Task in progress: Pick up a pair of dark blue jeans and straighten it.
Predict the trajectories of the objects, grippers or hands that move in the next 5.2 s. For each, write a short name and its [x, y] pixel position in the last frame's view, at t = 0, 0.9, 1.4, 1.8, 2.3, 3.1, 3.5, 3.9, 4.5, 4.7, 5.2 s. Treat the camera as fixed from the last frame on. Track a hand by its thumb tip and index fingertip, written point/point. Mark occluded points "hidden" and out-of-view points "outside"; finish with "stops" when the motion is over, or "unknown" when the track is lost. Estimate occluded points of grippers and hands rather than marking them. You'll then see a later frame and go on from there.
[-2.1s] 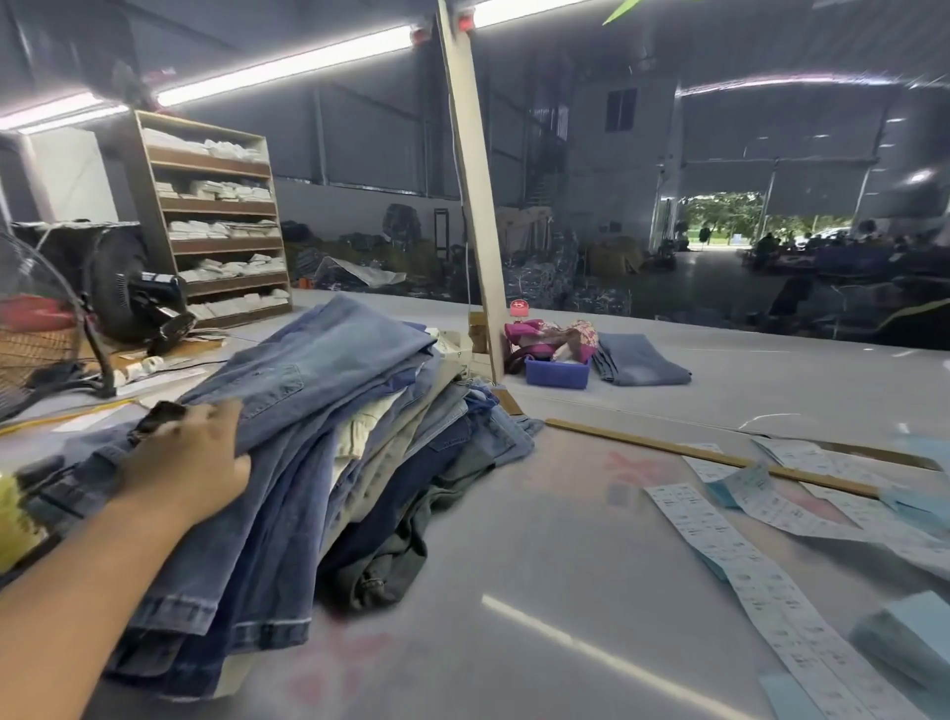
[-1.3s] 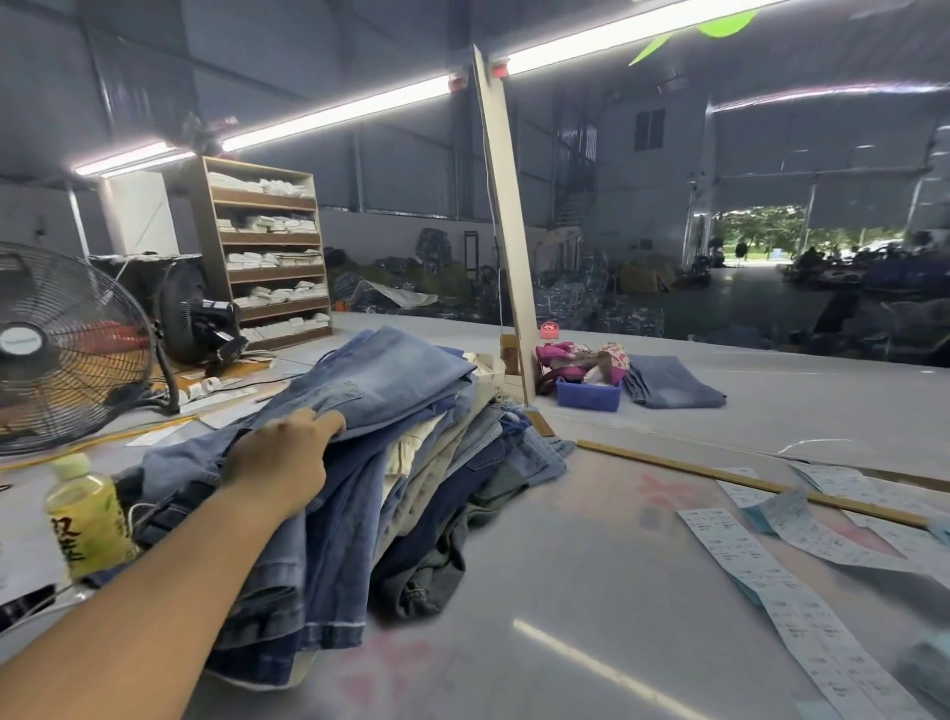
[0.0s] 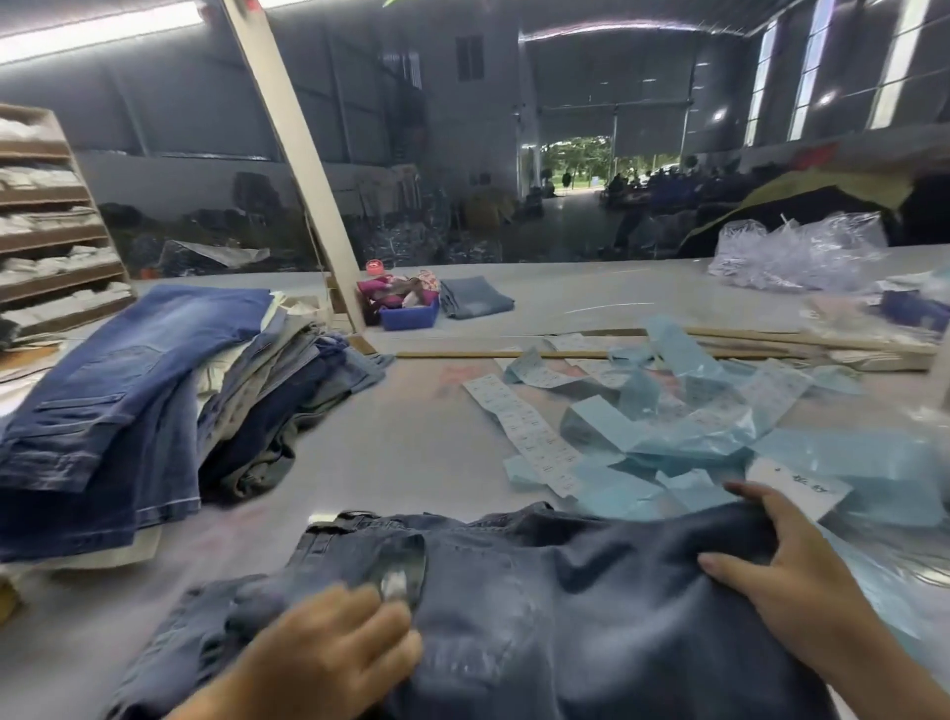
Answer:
blue jeans with camouflage pocket trim: [520, 616] [488, 613] [491, 604] [445, 602] [447, 612] [467, 643] [468, 651] [463, 648] [493, 661] [498, 670] [508, 668]
left hand: [389, 610]/[391, 645] [375, 565]/[395, 509] [462, 640]/[466, 588] [350, 532]/[337, 498] [382, 569]/[365, 546] [408, 607]/[423, 574] [414, 645]/[428, 574] [435, 619]/[442, 584] [437, 592]/[451, 576] [467, 591]/[464, 572] [466, 599]/[466, 566]
right hand: [697, 569]/[712, 488] [500, 611]/[507, 638] [455, 608]/[440, 560] [394, 561]/[389, 535] [411, 580]/[400, 544] [476, 591]/[468, 529] [460, 610]/[442, 635] [411, 611]/[436, 629] [460, 630]/[472, 634] [479, 642]/[475, 640] [502, 646]/[491, 648]

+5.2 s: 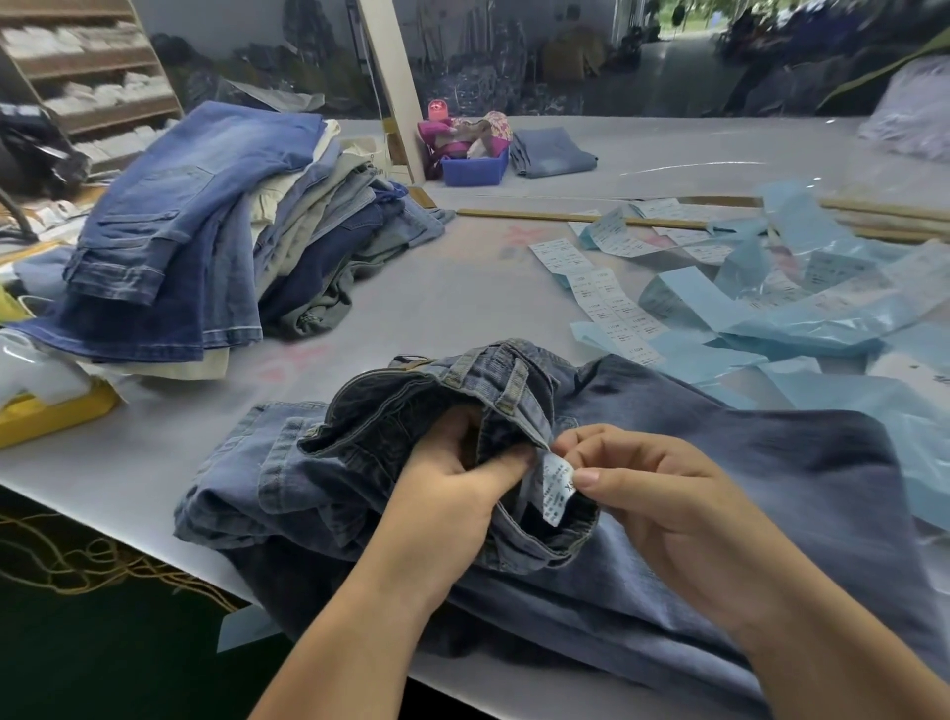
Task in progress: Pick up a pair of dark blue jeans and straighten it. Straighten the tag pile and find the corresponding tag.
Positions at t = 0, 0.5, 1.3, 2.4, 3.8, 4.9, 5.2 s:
blue jeans with camouflage pocket trim: [579, 512] [594, 508] [591, 452] [601, 429] hidden hidden hidden
long blue-backed label strip: [606, 304] [606, 304] [606, 304] [605, 300] [660, 238] [666, 251] [680, 204]
folded blue-backed label strip: [809, 312] [809, 312] [809, 312] [809, 312] [802, 311] [818, 311] [808, 271]
wide blue-backed label strip: hidden hidden outside outside outside [949, 368] [888, 364]
left hand: [535, 441]/[536, 409] [525, 457]/[537, 421] [533, 352]/[505, 349] [611, 349]/[618, 345] [666, 284]/[662, 265] [784, 334]/[749, 298] [711, 251]/[710, 239]
right hand: [577, 490]/[561, 491] [572, 495]/[564, 500] [727, 314]/[724, 306] [673, 328]/[667, 335] [744, 342]/[748, 300] [800, 330]/[783, 323] [874, 336]/[886, 318]

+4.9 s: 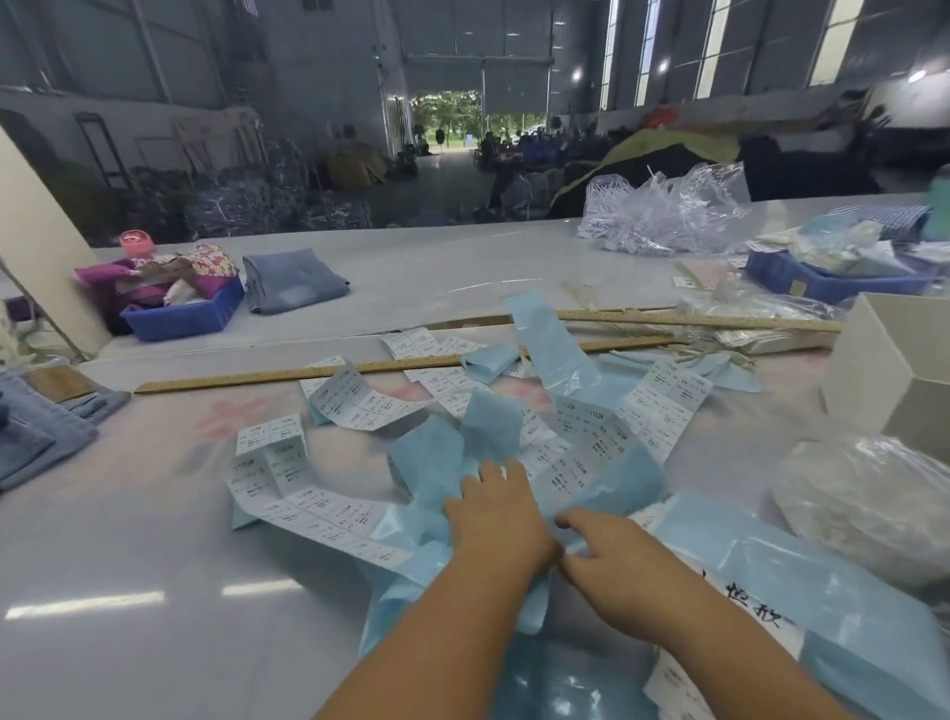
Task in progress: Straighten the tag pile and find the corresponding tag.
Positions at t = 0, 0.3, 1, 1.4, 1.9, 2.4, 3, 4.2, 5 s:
long blue-backed label strip: [334, 520] [283, 479] [206, 516] stops
folded blue-backed label strip: [586, 460] [564, 418] [553, 455] [528, 451] [503, 465] [530, 476] [520, 458] [503, 455] [527, 453]
wide blue-backed label strip: [727, 542] [669, 519] [585, 593] [535, 642] [524, 644] [524, 640] [535, 631] [529, 611] [547, 630]
left hand: [556, 532]/[509, 478] [444, 435]/[442, 414] [540, 538]/[510, 461] [474, 523]/[470, 492] [453, 509]/[448, 460] [481, 535]/[457, 453] [488, 614]/[492, 608] [454, 544]/[425, 518] [529, 486]/[546, 499]
right hand: [567, 548]/[548, 528] [646, 524]/[650, 486] [588, 672]/[608, 619] outside outside outside outside/[525, 619] outside outside/[521, 656]

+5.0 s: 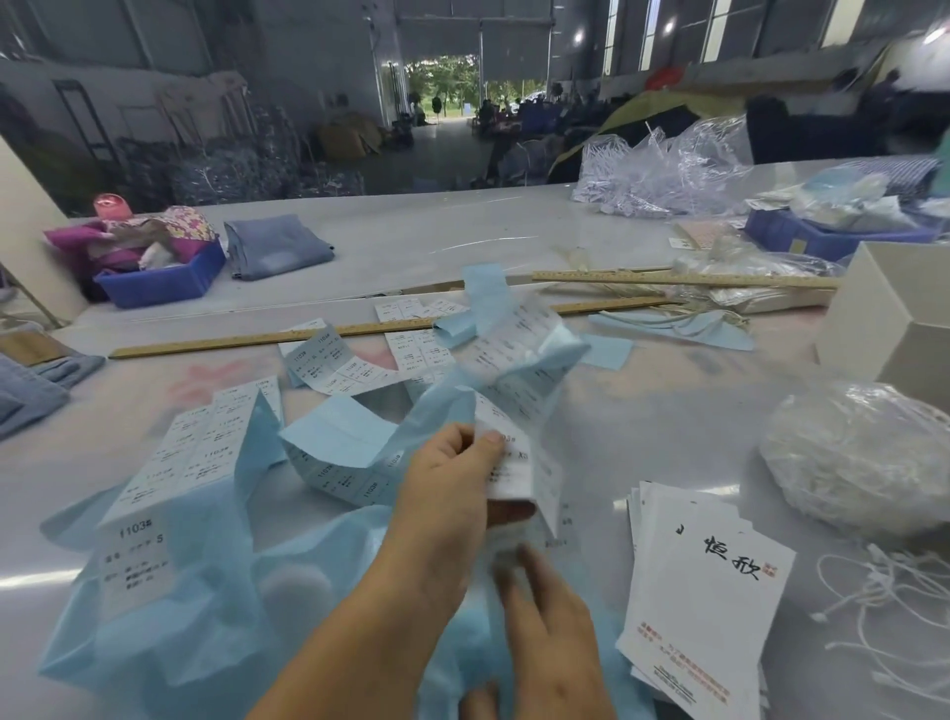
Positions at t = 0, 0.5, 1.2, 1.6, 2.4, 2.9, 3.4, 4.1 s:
folded blue-backed label strip: [505, 408] [556, 497] [737, 425] [732, 392] [708, 393] stops
wide blue-backed label strip: [512, 579] [512, 541] stops
blue backing strip with few labels: [487, 297] [487, 297] [487, 297] [487, 297] [487, 297] [517, 343] [488, 371] [514, 341]
left hand: [499, 435]/[515, 448] [550, 505]/[555, 506] [465, 504]/[449, 472] [514, 522]/[512, 519] [507, 408]/[496, 391] [524, 412]/[512, 409] [514, 419]/[506, 413] [498, 314]/[508, 295]
right hand: outside/[489, 607] [614, 550]/[609, 506] [727, 545]/[815, 468] [637, 463]/[643, 435] [534, 424]/[534, 415] [580, 359]/[579, 352] [585, 349]/[579, 353] [527, 531]/[549, 519]

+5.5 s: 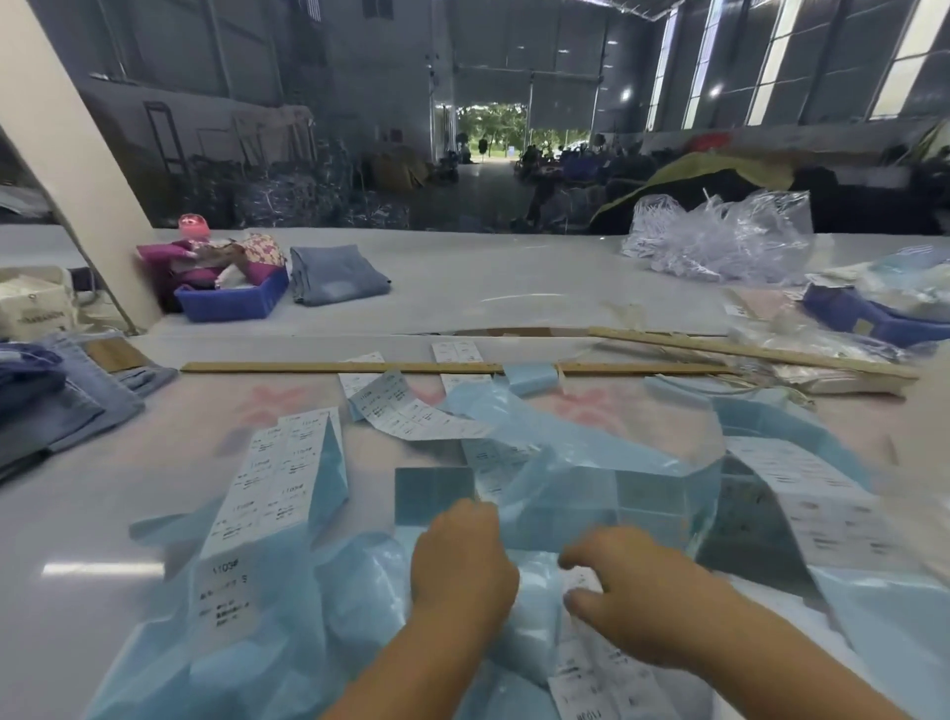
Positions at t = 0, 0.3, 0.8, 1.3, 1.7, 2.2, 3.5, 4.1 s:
long blue-backed label strip: [260, 505] [260, 505] [260, 505] [260, 505] [260, 505] [260, 505] [244, 521] [205, 525]
folded blue-backed label strip: [772, 490] [772, 490] [732, 447] [747, 458] stops
curled white label strip: [416, 414] [416, 414] [416, 414] [416, 414] [416, 414] [431, 436] [370, 472] [370, 505]
left hand: [480, 537]/[491, 523] [596, 512]/[610, 474] [496, 472]/[484, 431] [509, 527]/[528, 475] [464, 516]/[478, 511] [470, 527]/[478, 507] [256, 617]/[197, 509] [416, 660]/[441, 597]
right hand: [560, 581]/[549, 553] [558, 543]/[556, 524] [697, 476]/[758, 387] [515, 459]/[524, 445] [511, 474]/[528, 463] [522, 491]/[525, 470] [393, 569]/[398, 560] [422, 638]/[404, 614]

